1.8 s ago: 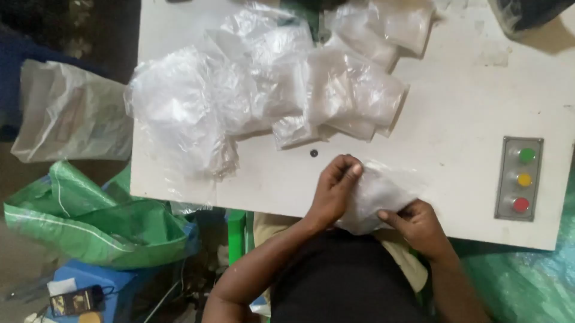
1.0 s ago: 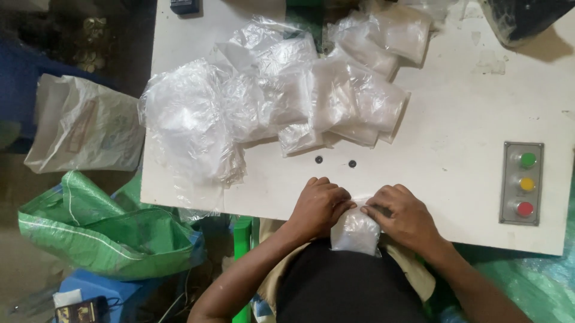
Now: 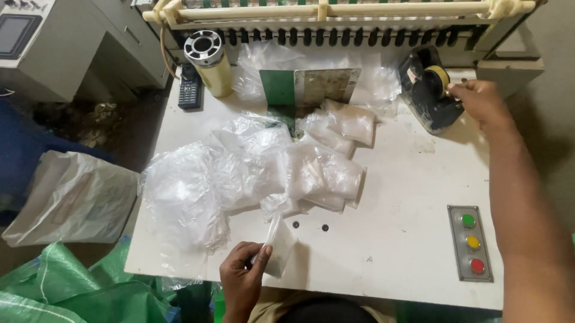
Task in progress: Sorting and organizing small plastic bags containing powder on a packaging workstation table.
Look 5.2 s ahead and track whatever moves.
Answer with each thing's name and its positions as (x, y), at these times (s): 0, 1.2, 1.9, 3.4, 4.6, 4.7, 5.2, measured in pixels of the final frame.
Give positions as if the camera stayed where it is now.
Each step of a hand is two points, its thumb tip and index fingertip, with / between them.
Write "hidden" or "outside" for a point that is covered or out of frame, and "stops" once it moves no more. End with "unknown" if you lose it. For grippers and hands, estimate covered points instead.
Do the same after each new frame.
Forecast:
small wrapped packet of plastic bags: (279, 244) (355, 248) (327, 164) stops
bundle of clear plastic bags: hidden hidden hidden (259, 167) (335, 302) (329, 305) outside
bundle of clear plastic bags: hidden hidden hidden (408, 147) (408, 168) stops
left hand: (269, 248)/(268, 250) (353, 261)/(353, 265) (237, 128)/(231, 140) (261, 181)/(250, 156) (310, 310)/outside (305, 301)/(309, 315) (326, 293)/(326, 265)
right hand: (450, 87)/(452, 92) (344, 265)/(347, 269) (354, 146)/(358, 124) (394, 208)/(409, 163) (381, 297)/(378, 259) outside/(350, 292) outside

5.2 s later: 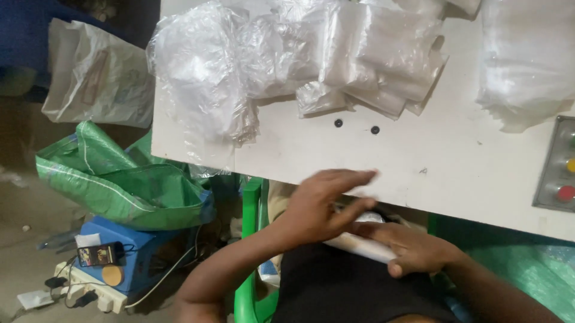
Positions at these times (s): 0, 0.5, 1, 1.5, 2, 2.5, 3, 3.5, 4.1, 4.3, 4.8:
bundle of clear plastic bags: (361, 244) (386, 224) (383, 185) (392, 183) (495, 160) (441, 172) (450, 153) (442, 125) (387, 159) (400, 177) (387, 155)
single clear wrapper bag: (208, 157) (208, 157) (208, 157) (215, 162) (221, 153) (402, 171) (428, 145) (447, 126) (389, 160) (402, 178) hidden
left hand: (373, 205)/(376, 174) (367, 182)/(382, 186) (376, 176)/(371, 169) (209, 168)/(212, 171) (226, 145)/(218, 149) (385, 156)/(385, 168) (406, 155)/(403, 155) (434, 187)/(433, 187) (405, 205)/(418, 173) (391, 202)/(400, 172) (385, 162)/(388, 130)
right hand: (394, 270)/(341, 232) (398, 213)/(385, 191) (384, 199)/(385, 168) (388, 213)/(395, 173) (493, 161)/(496, 144) (451, 189)/(458, 163) (455, 164)/(467, 150) (434, 168)/(427, 156) (426, 155)/(402, 161) (495, 146)/(501, 124) (424, 131)/(404, 108)

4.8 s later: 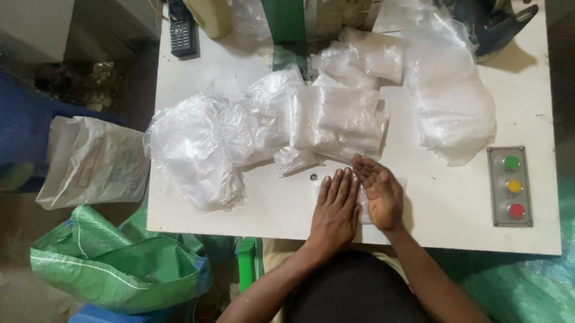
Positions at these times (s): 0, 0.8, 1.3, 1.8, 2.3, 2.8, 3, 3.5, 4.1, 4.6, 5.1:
bundle of clear plastic bags: (361, 199) (395, 210) (358, 217) (358, 234) (342, 209) (306, 191) (305, 187) (344, 181) (360, 147) (328, 55) (327, 54)
left hand: (361, 205)/(357, 177) (394, 221)/(394, 217) (350, 198)/(343, 181) (347, 210)/(341, 212) (334, 205)/(330, 208) (299, 200)/(297, 198) (300, 193)/(297, 198) (359, 195)/(360, 197) (317, 183)/(310, 174) (316, 196)/(317, 191) (319, 197)/(320, 191)
right hand: (385, 175)/(366, 158) (390, 214)/(400, 179) (361, 199)/(360, 183) (358, 209)/(365, 208) (425, 129)/(420, 126) (510, 1)/(510, 13) (526, 17)/(528, 34) (372, 188)/(374, 194) (374, 158)/(374, 143) (360, 60)/(356, 44) (429, 98)/(473, 79)

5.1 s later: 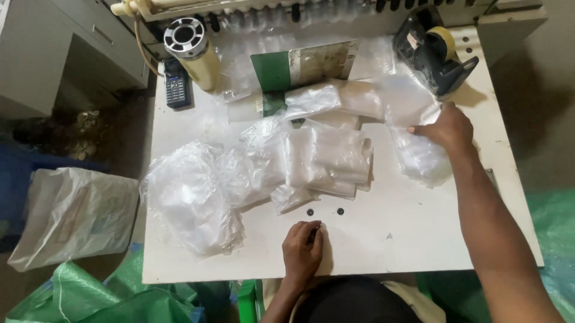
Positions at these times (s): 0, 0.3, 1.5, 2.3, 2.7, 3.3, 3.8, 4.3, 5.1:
bundle of clear plastic bags: (418, 130) (409, 134) (394, 216) (369, 241) (391, 227) (437, 236) (407, 237) (395, 245) (389, 236)
single clear wrapper bag: hidden hidden hidden hidden (189, 215) (373, 228) (388, 206) (371, 204) (366, 217)
left hand: (320, 230)/(320, 224) (330, 220)/(326, 211) (378, 218)/(364, 199) (337, 232)/(333, 218) (195, 226)/(194, 228) (332, 213)/(363, 230) (351, 214)/(349, 219) (344, 226)/(340, 225) (351, 222)/(361, 199)
right hand: (406, 129)/(440, 111) (408, 142)/(426, 124) (387, 257)/(406, 216) (368, 242)/(365, 226) (394, 228)/(395, 214) (451, 242)/(446, 225) (423, 250)/(409, 224) (395, 251)/(388, 234) (403, 246)/(382, 230)

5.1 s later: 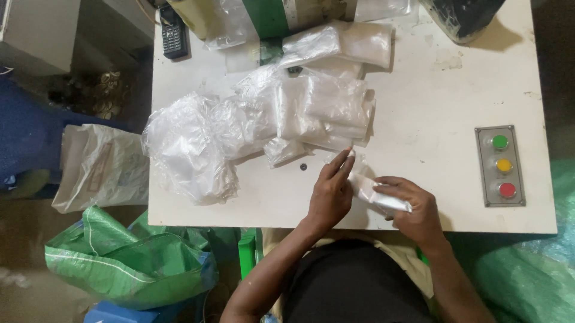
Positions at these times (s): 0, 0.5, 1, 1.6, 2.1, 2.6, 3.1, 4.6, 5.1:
bundle of clear plastic bags: (377, 193) (360, 190) (350, 180) (367, 163) (358, 188) (364, 189) (362, 196) (359, 229) (356, 230)
single clear wrapper bag: (358, 175) (337, 170) (328, 163) (364, 164) (354, 188) hidden hidden hidden hidden
left hand: (342, 179)/(353, 155) (337, 190)/(350, 177) (371, 195)/(370, 191) (376, 223)/(375, 219) (357, 216)/(356, 185) (342, 202)/(341, 168) (353, 211)/(342, 185) (350, 207)/(344, 207) (350, 214)/(344, 190)
right hand: (394, 206)/(373, 188) (371, 203)/(353, 175) (359, 194)/(360, 191) (384, 180)/(373, 189) (396, 179)/(385, 171) (315, 220)/(316, 180) (371, 189)/(375, 171) (360, 207)/(366, 198) (359, 208)/(361, 215)

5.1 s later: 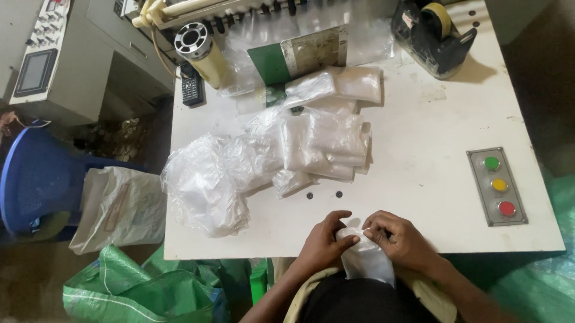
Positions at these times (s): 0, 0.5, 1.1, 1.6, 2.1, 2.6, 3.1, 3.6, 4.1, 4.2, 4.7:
bundle of clear plastic bags: (366, 256) (365, 255) (330, 219) (350, 181) (350, 181) (350, 181) (350, 181) (370, 171) (335, 162) (325, 160) (325, 160)
bundle of clear plastic bags: hidden hidden hidden (252, 56) (252, 56) (266, 51) (219, 97) (328, 210) (366, 198) (376, 198) (347, 268)
bundle of clear plastic bags: hidden hidden hidden (361, 35) (361, 35) (341, 36) (411, 92) (390, 109) stops
left hand: (357, 238)/(350, 215) (358, 241)/(351, 242) (311, 209)/(311, 214) (285, 150)/(269, 136) (214, 57)/(228, 65) (268, 59)/(261, 65) (226, 109)/(208, 109) (313, 214)/(313, 185) (369, 225)/(342, 186) (356, 229)/(339, 205) (327, 265)/(340, 277)
right hand: (365, 231)/(368, 239) (371, 232)/(365, 227) (447, 166)/(441, 164) (423, 165)/(421, 158) (394, 39)/(396, 41) (356, 53)/(360, 42) (414, 153)/(414, 114) (385, 188)/(387, 174) (370, 210)/(370, 192) (375, 225)/(373, 206) (370, 284)/(345, 251)

